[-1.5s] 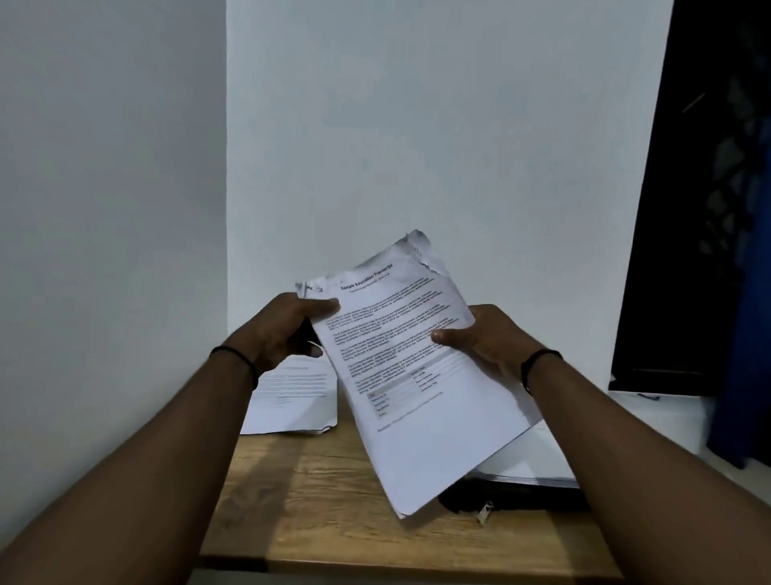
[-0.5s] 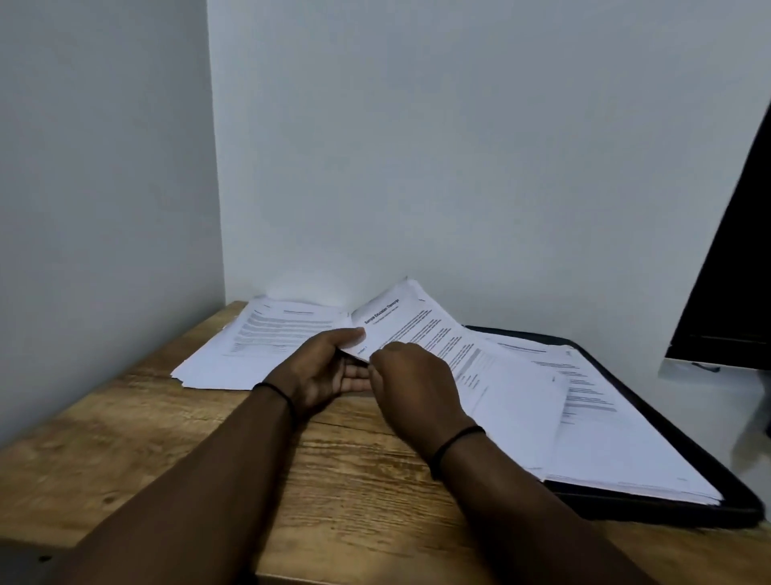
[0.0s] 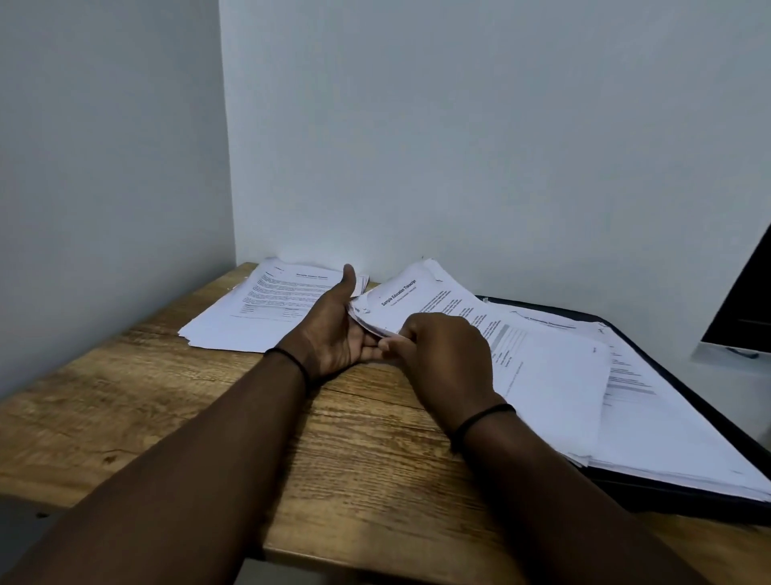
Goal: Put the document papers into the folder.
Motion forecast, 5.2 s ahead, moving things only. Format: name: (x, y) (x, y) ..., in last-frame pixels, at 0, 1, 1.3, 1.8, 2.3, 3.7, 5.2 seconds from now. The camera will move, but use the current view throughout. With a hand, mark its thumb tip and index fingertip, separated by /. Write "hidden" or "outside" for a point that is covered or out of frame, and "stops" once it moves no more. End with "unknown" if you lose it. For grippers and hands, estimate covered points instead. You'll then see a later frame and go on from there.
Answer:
education transcript paper stack: (496, 356) (520, 358) (502, 354) (512, 357) (517, 359) stops
left hand: (352, 267)/(400, 300) (371, 299)/(391, 305) (369, 288)/(395, 301) (369, 282)/(398, 305) (370, 288)/(395, 304) (373, 297)/(392, 308) (381, 307)/(394, 307)
right hand: (385, 330)/(409, 346) (464, 312)/(445, 289) (380, 344)/(392, 329) (389, 328)/(409, 345) (436, 316)/(422, 306) (454, 306)/(437, 296) (419, 322)/(413, 316)

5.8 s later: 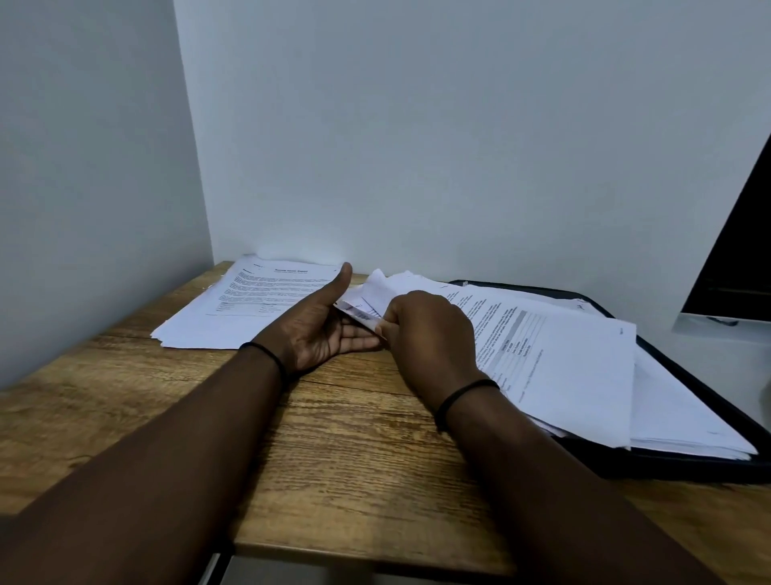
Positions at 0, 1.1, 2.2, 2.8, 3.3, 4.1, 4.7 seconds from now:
education transcript paper stack: (500, 346) (503, 339) (333, 221) (319, 249) (302, 246) (302, 243) (306, 273)
left hand: (353, 267)/(378, 297) (382, 271)/(410, 296) (234, 32)/(253, 39) (232, 124)/(249, 149) (155, 56)/(175, 111) (150, 50)/(170, 100) (143, 45)/(163, 121)
right hand: (380, 316)/(390, 325) (380, 298)/(381, 253) (393, 173)/(413, 159) (391, 207)/(418, 210) (378, 68)/(407, 11) (383, 72)/(399, 88) (409, 109)/(416, 127)

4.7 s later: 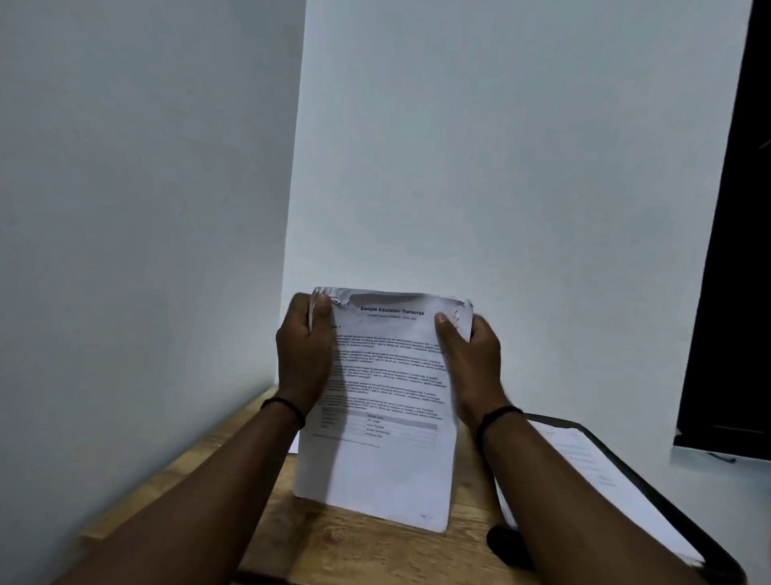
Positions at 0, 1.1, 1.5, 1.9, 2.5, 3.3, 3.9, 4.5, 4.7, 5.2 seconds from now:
education transcript paper stack: (383, 404) (388, 397) (392, 393) (370, 493) (379, 543) (379, 552) (378, 550) (379, 549) (379, 549) (376, 543)
blue and silver stapler: (451, 443) (451, 443) (451, 443) (451, 443) (451, 443) (428, 415) (414, 431) (418, 436) (416, 434) (420, 425)
left hand: (322, 293)/(320, 322) (334, 281)/(329, 310) (337, 264)/(328, 295) (353, 364)/(342, 357) (395, 448)/(375, 455) (395, 449)/(381, 458) (395, 446)/(381, 458) (416, 449)/(402, 462) (417, 451)/(394, 467) (405, 452)/(392, 455)
right hand: (442, 317)/(445, 325) (382, 279)/(387, 286) (447, 282)/(450, 289) (415, 398)/(423, 405) (423, 428)/(427, 444) (422, 404)/(420, 415) (396, 423)/(412, 437) (410, 435)/(426, 443) (410, 435)/(428, 443) (427, 432)/(427, 427)

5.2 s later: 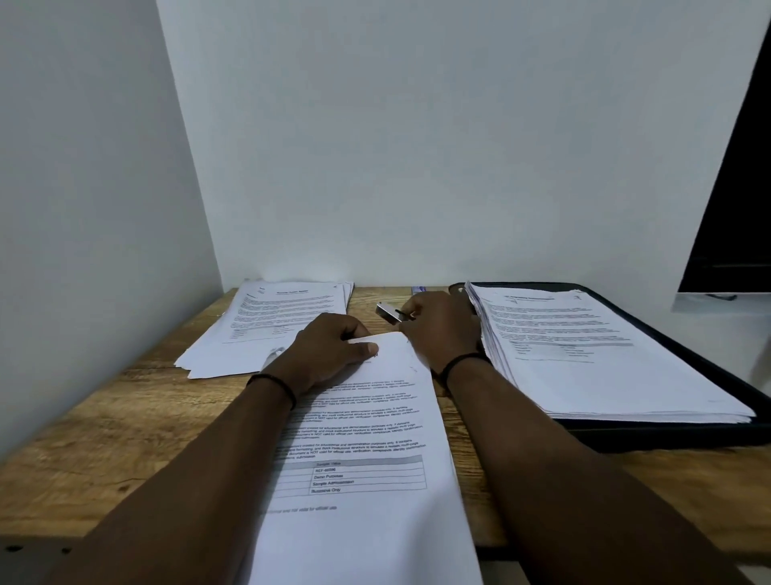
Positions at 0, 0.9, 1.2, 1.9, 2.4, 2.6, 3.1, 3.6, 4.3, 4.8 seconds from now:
education transcript paper stack: (364, 440) (390, 376) (470, 260) (538, 342) (578, 344) stops
health report paper stack: (271, 323) (271, 323) (271, 323) (271, 323) (271, 323) (279, 321) (274, 307) (254, 221) (307, 282) (304, 284)
blue and silver stapler: (393, 314) hidden hidden (424, 339) stops
left hand: (379, 347)/(364, 353) (347, 249)/(310, 220) (434, 239)/(420, 266) (484, 302)/(470, 317) (262, 306)/(244, 314) (232, 317)/(204, 319) (239, 295)/(236, 298) (188, 211)/(203, 204) (216, 191)/(231, 191) (222, 187)/(241, 200)
right hand: (405, 320)/(405, 314) (423, 334)/(429, 325) (548, 212)/(546, 204) (634, 325)/(649, 312) (362, 319)/(367, 332) (321, 313)/(345, 324) (326, 294)/(347, 316) (304, 209)/(317, 198) (348, 220)/(357, 209) (341, 242)/(351, 219)

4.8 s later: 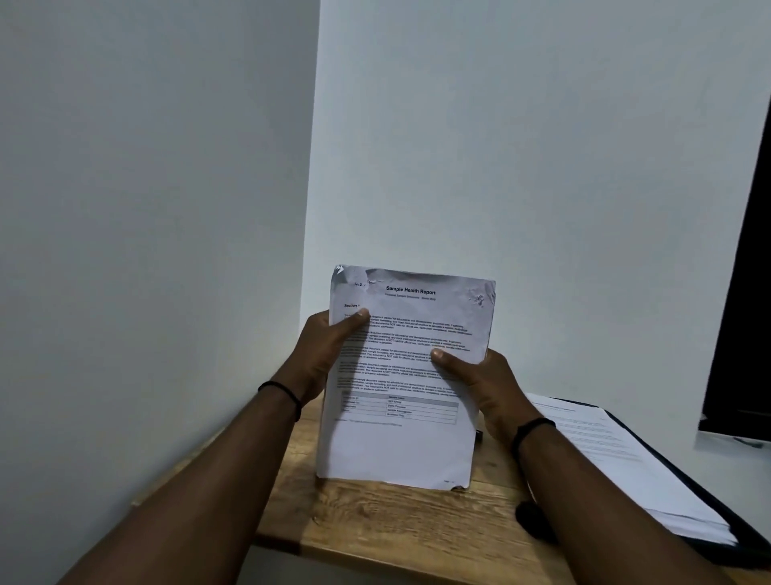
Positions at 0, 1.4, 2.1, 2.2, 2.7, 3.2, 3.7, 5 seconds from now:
health report paper stack: (404, 376) (406, 355) (399, 392) (400, 392) (419, 349) (406, 361) (424, 381) (408, 436)
left hand: (366, 312)/(369, 318) (332, 329)/(336, 318) (346, 387)/(345, 373) (340, 386)/(339, 374) (383, 350)/(390, 351) (379, 332)/(375, 331) (383, 316)/(387, 317) (323, 389)/(332, 390)
right hand: (432, 355)/(434, 338) (460, 375)/(468, 360) (442, 400)/(453, 388) (445, 399)/(457, 388) (449, 388)/(460, 373) (458, 347)/(486, 337) (463, 345)/(467, 339) (339, 387)/(349, 360)

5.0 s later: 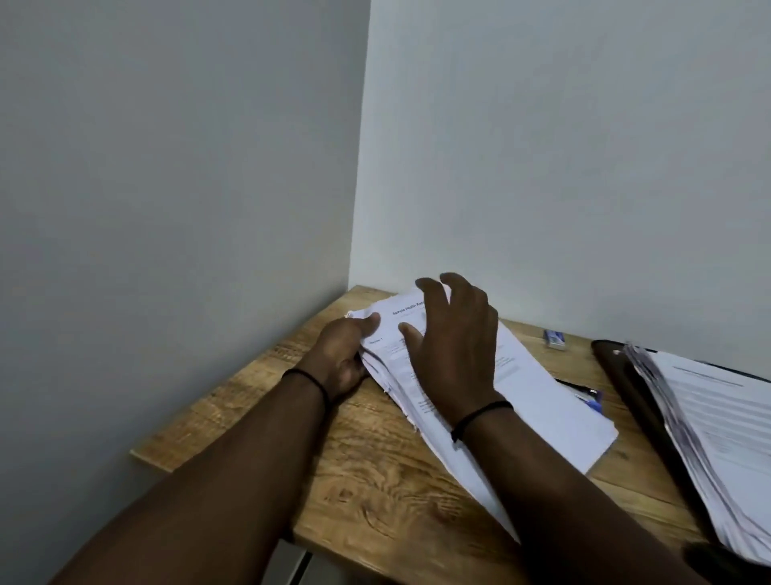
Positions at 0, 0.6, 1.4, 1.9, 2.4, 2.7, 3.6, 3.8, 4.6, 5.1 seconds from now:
health report paper stack: (496, 398) (486, 395) (488, 393) (497, 397) (498, 398) (499, 399) (504, 403) (503, 403) (508, 408) (508, 408)
left hand: (381, 321)/(392, 323) (361, 281)/(413, 316) (366, 306)/(399, 322) (368, 286)/(401, 320) (373, 317)/(395, 326) (366, 301)/(399, 321) (374, 317)/(396, 326) (372, 315)/(394, 325) (383, 309)/(401, 323) (384, 313)/(401, 325)
right hand: (405, 323)/(421, 288) (389, 349)/(407, 370) (391, 345)/(398, 348) (398, 343)/(406, 360) (447, 338)/(428, 308) (410, 334)/(413, 349) (438, 335)/(444, 298) (436, 333)/(421, 329) (394, 342)/(419, 365) (415, 334)/(428, 312)

